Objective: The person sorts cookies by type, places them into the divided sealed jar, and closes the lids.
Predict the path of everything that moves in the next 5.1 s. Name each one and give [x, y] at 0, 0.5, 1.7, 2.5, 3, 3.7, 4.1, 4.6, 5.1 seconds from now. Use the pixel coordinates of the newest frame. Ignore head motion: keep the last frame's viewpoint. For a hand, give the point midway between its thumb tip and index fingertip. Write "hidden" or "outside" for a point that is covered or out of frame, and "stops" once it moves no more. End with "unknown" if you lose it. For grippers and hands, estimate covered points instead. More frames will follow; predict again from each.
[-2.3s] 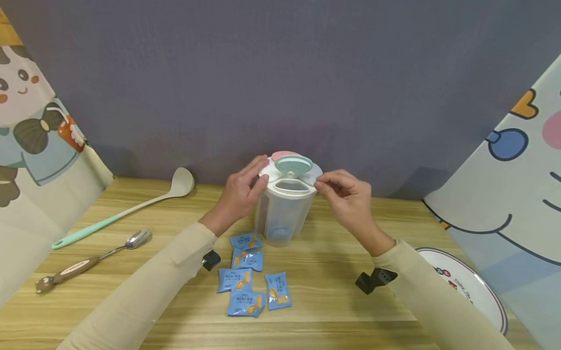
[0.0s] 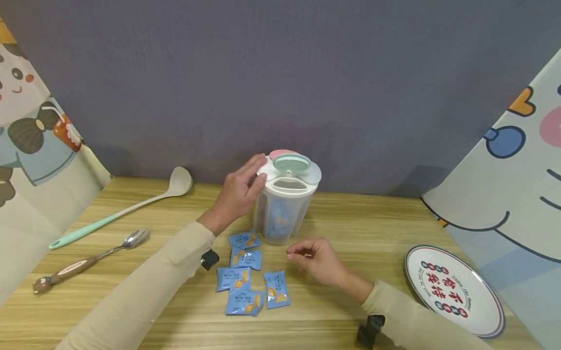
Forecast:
blue cookie packet: [277, 289] [277, 289] [277, 289] [277, 288] [280, 281] [287, 258] [294, 235] [298, 209] [306, 180]
right hand: [290, 259] [285, 273] [281, 284] [284, 283] [290, 274] [301, 255] [310, 232] [317, 206] [326, 179]

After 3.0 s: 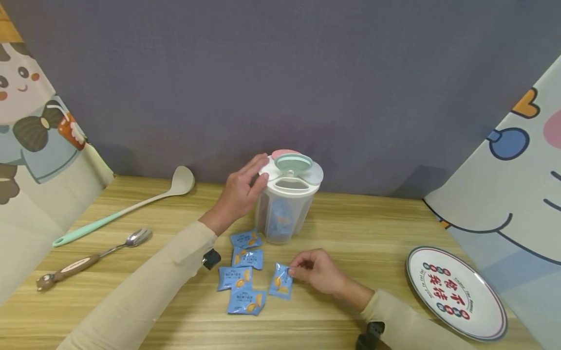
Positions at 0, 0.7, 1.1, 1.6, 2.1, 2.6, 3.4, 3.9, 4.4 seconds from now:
blue cookie packet: [281, 281] [289, 257] [296, 235] [300, 209] [308, 180] [303, 173] [299, 181] [284, 216] [284, 216]
right hand: [291, 274] [302, 255] [312, 232] [319, 207] [328, 179] [323, 171] [316, 179] [316, 180] [317, 187]

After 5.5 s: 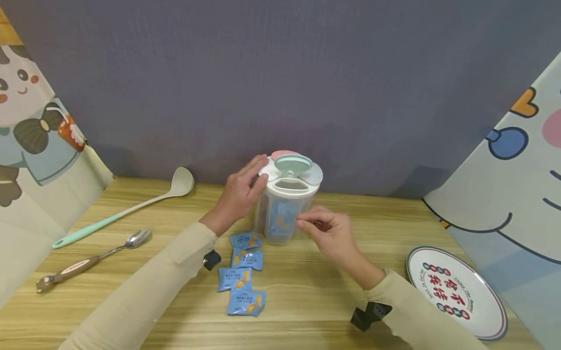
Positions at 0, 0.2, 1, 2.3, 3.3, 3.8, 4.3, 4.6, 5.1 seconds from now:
right hand: [300, 224] [295, 233] [279, 259] [265, 288] [259, 304] [261, 305] [263, 310] stops

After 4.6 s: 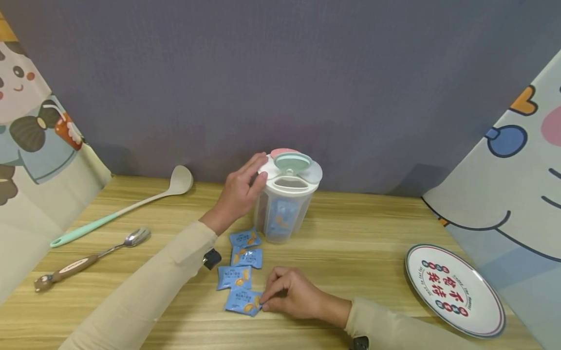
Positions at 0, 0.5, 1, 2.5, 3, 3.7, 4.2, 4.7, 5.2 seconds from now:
blue cookie packet: [244, 301] [243, 302] [248, 301] [273, 262] [290, 232] [311, 178] [303, 174] [297, 177] [298, 180]
right hand: [263, 311] [261, 310] [268, 305] [292, 260] [312, 229] [334, 176] [324, 170] [316, 170] [310, 170]

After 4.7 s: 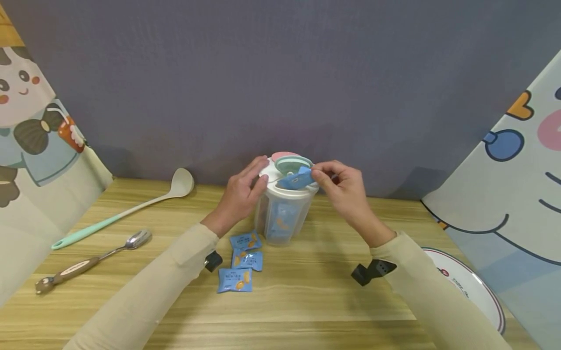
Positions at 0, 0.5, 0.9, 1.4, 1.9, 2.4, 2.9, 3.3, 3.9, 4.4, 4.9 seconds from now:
blue cookie packet: [297, 180] [298, 183] [298, 183] [284, 208] stops
right hand: [316, 172] [311, 173] [308, 172] [313, 171] [312, 185] [295, 216] [283, 240] [272, 256] [267, 264] [265, 267] [262, 271]

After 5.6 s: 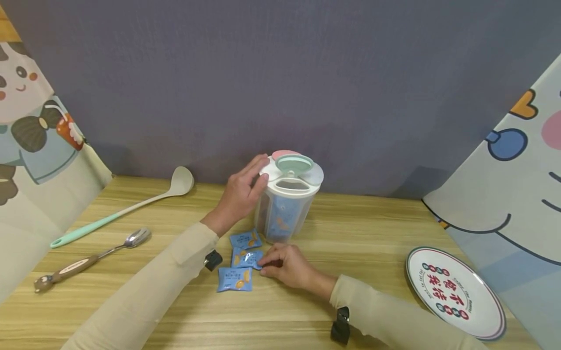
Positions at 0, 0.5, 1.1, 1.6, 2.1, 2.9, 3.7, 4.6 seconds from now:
blue cookie packet: [247, 259] [248, 258] [255, 259] [262, 258] [268, 262] [285, 229] [305, 183] [301, 178]
right hand: [260, 272] [262, 268] [269, 265] [273, 262] [280, 257] [302, 223] [325, 169] [313, 163]

